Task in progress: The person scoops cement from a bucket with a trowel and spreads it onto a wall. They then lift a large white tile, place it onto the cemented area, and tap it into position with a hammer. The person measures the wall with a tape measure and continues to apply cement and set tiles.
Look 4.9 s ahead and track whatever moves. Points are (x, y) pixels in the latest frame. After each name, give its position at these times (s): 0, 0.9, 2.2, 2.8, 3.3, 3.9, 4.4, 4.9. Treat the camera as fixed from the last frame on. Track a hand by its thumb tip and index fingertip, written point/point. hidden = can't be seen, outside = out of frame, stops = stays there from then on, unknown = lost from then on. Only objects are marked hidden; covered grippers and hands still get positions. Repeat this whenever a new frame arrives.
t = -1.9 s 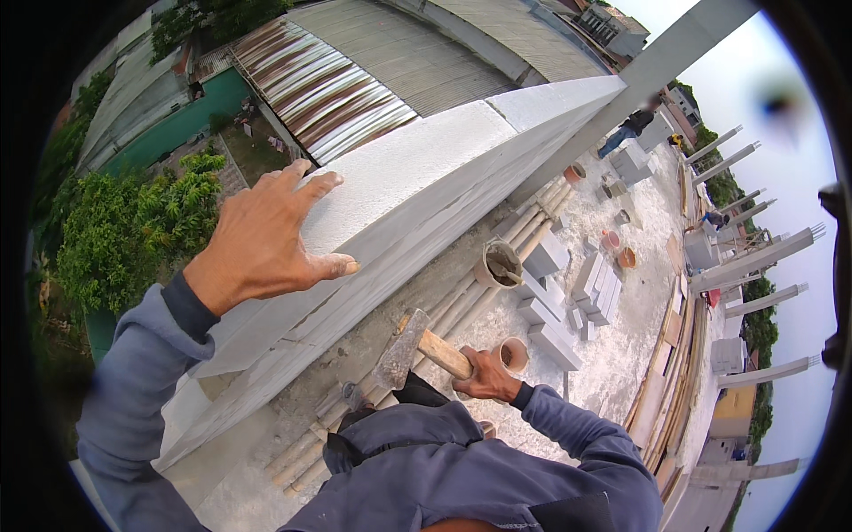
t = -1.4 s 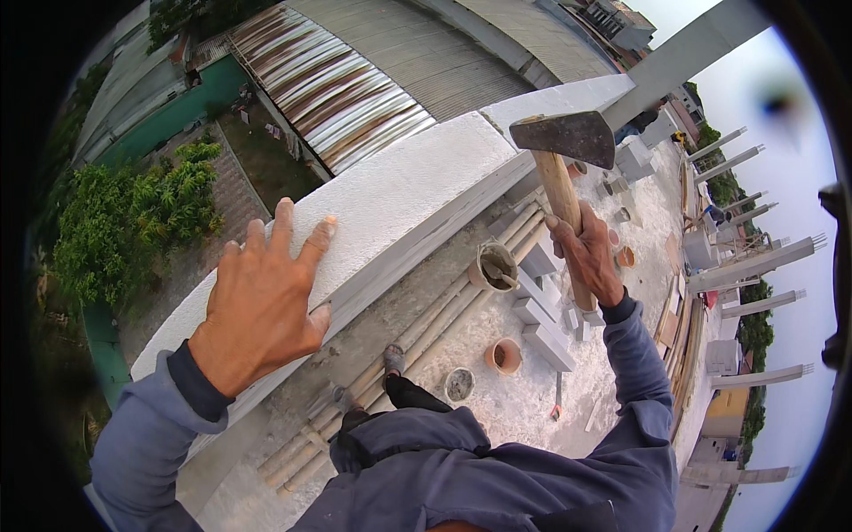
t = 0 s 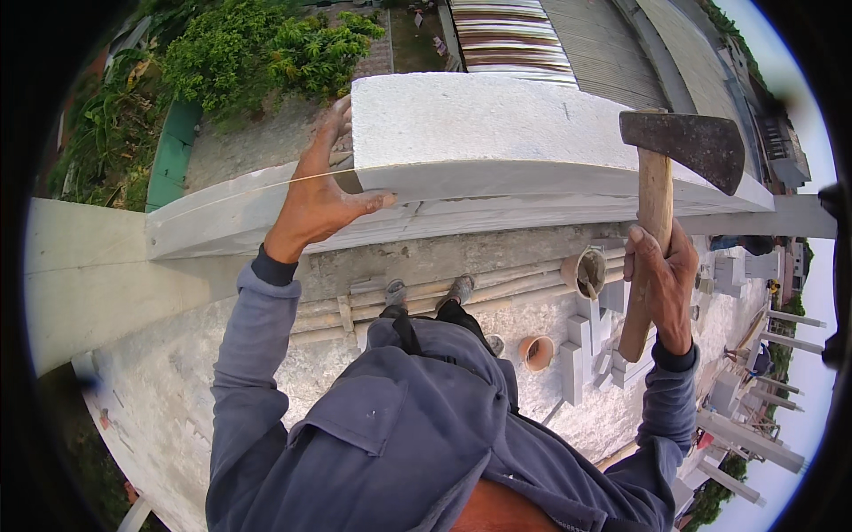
hatchet hammer with wooden handle: (656, 186) (643, 166) (679, 185) (714, 176) (712, 182) (584, 304) (540, 293) (526, 278)
left hand: (394, 204)/(348, 103) (395, 212)/(353, 110) (336, 196)/(336, 165) (344, 220)/(325, 176) (342, 234)/(311, 187) (467, 277)/(462, 265) (455, 264)/(459, 244) (498, 277)/(489, 267)
right hand: (637, 230)/(636, 230) (627, 199)/(635, 212) (658, 202)/(665, 221) (699, 191)/(701, 209) (702, 200)/(701, 217) (567, 321)/(569, 327) (531, 301)/(530, 305) (517, 286)/(517, 291)

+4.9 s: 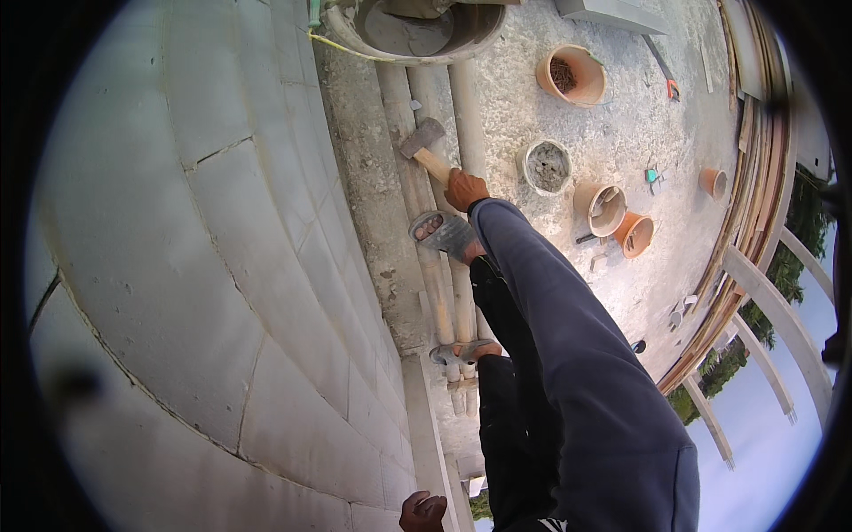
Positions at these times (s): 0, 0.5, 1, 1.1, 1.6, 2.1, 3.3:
hatchet hammer with wooden handle: (429, 157) (442, 175) stops
pointed masonry trowel: (433, 5) outside outside outside (470, 39) (538, 109) (587, 251)
mortar bucket with green handle grip: (415, 21) (415, 21) (415, 21) (415, 21) (416, 3) (418, 12) (426, 40)
left hand: (443, 500)/(427, 491) (438, 479)/(433, 472) (397, 252)/(399, 251) (374, 136)/(377, 149) (372, 51)/(387, 62) (360, 39)/(371, 53) (393, 95)/(402, 108)
right hand: (447, 185)/(458, 180) outside (480, 4)/outside (511, 7)/outside (518, 92)/(536, 78) (569, 167)/(583, 152) (589, 312)/(599, 306)

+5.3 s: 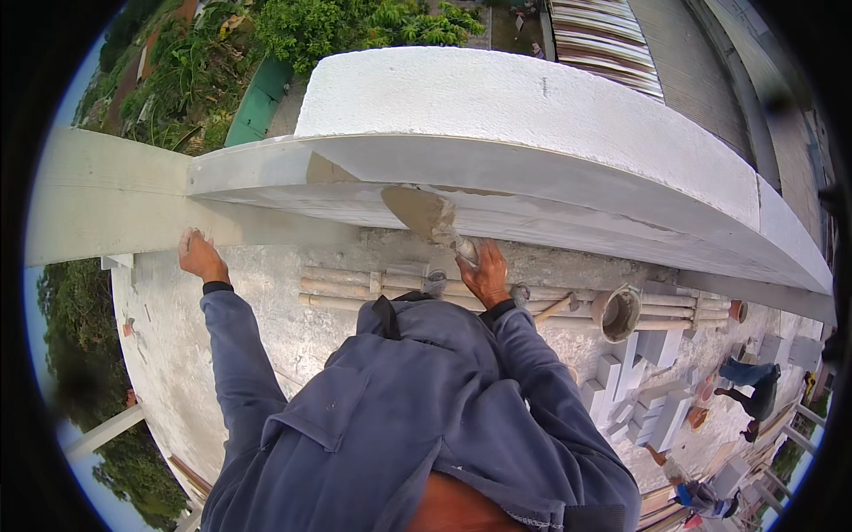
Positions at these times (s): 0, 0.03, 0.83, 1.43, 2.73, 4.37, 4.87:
pointed masonry trowel: (431, 221) (430, 218) (555, 230) (638, 244) (729, 251) (718, 183) (721, 199)
left hand: (197, 232)/(192, 228) (195, 236)/(189, 232) (229, 267)/(222, 260) (260, 313)/(254, 305) (217, 258)/(208, 258) unknown
right hand: (462, 260)/(475, 244) (458, 257)/(472, 240) (575, 268)/(591, 254) (654, 278)/(666, 265) (734, 306)/(749, 288) (761, 176)/(752, 169) (758, 186)/(750, 181)

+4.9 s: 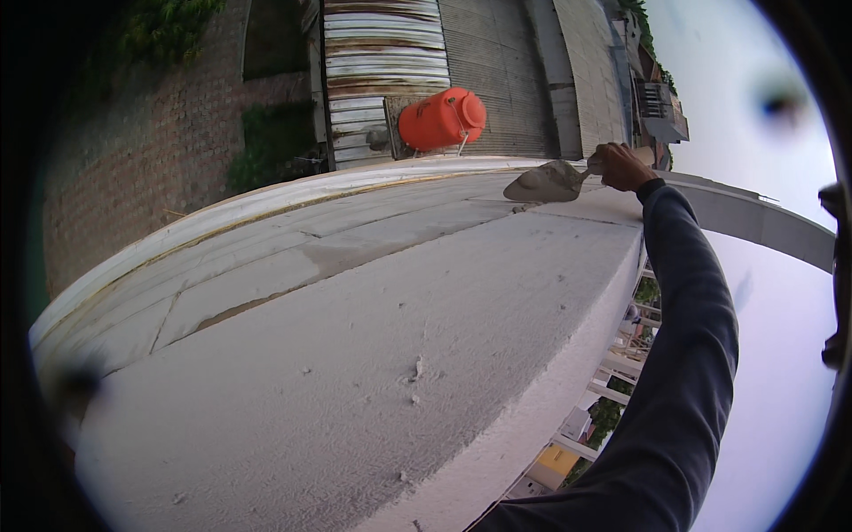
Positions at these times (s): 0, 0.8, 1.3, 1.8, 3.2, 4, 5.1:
pointed masonry trowel: (555, 182) (430, 199) (283, 238) (108, 168) (443, 310) (424, 286) (424, 286)
right hand: (609, 170)/(597, 162) (525, 190)/(502, 147) (381, 202)/(343, 158) (518, 117)/outside (450, 316)/(447, 318) (381, 333)/(375, 339) (358, 360)/(357, 363)

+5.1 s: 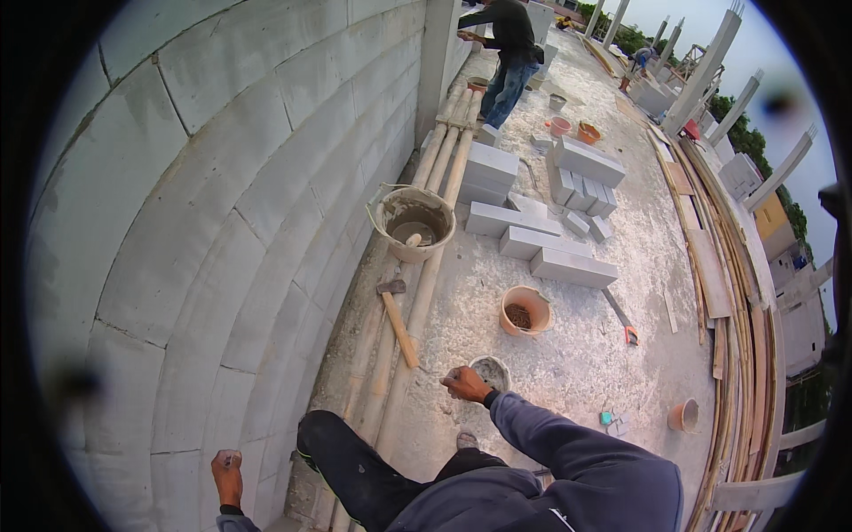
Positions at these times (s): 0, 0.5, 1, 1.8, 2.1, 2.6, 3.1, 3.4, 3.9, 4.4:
teal and pink tape measure: (606, 418) (606, 418) (606, 418) (606, 418) (606, 418) (607, 422) (580, 414) (559, 408) (500, 432) (399, 471)
left hand: (239, 459)/(240, 460) (384, 420)/(382, 418) (402, 405)/(398, 404) (460, 375)/(453, 378) (492, 414)/(484, 421) (440, 427)/(431, 437) (457, 442)/(450, 452) (493, 429)/(485, 436) (480, 428)/(472, 433) (372, 478)/(379, 470)
right hand: (449, 387)/(457, 391) (627, 456)/(627, 459) (531, 436)/(533, 441) (561, 461)/(558, 468) (585, 426)/(586, 429) (600, 422)/(614, 420) unknown

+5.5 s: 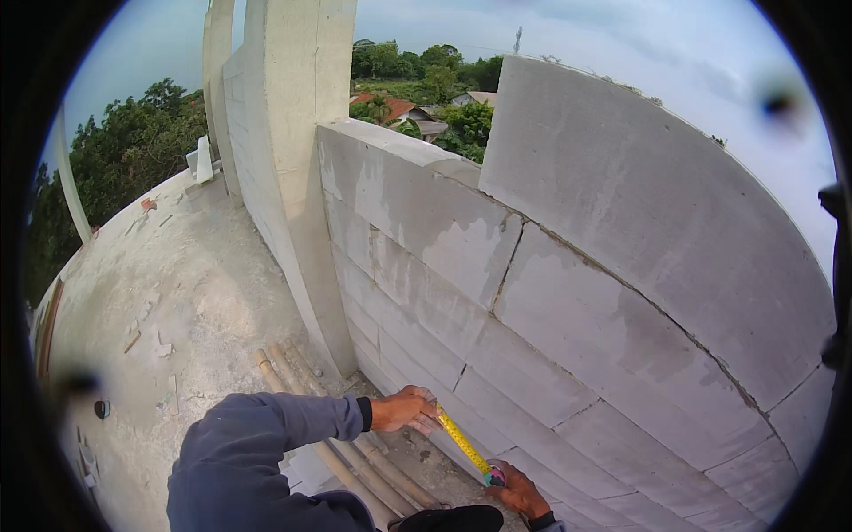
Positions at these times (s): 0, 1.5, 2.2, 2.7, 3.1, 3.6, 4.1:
teal and pink tape measure: (494, 476) (632, 107) (636, 151) (641, 174) (642, 166) (642, 151) (638, 171)
left hand: (439, 412)/(434, 411) (328, 83)/(335, 88) (329, 82)/(337, 88) (327, 86)/(333, 90) stops
right hand: (485, 494)/(492, 464) (622, 170)/(636, 119) (611, 182)/(633, 135) (619, 179)/(639, 135) (615, 175)/(636, 134) (619, 176)/(637, 137) (609, 188)/(631, 146)

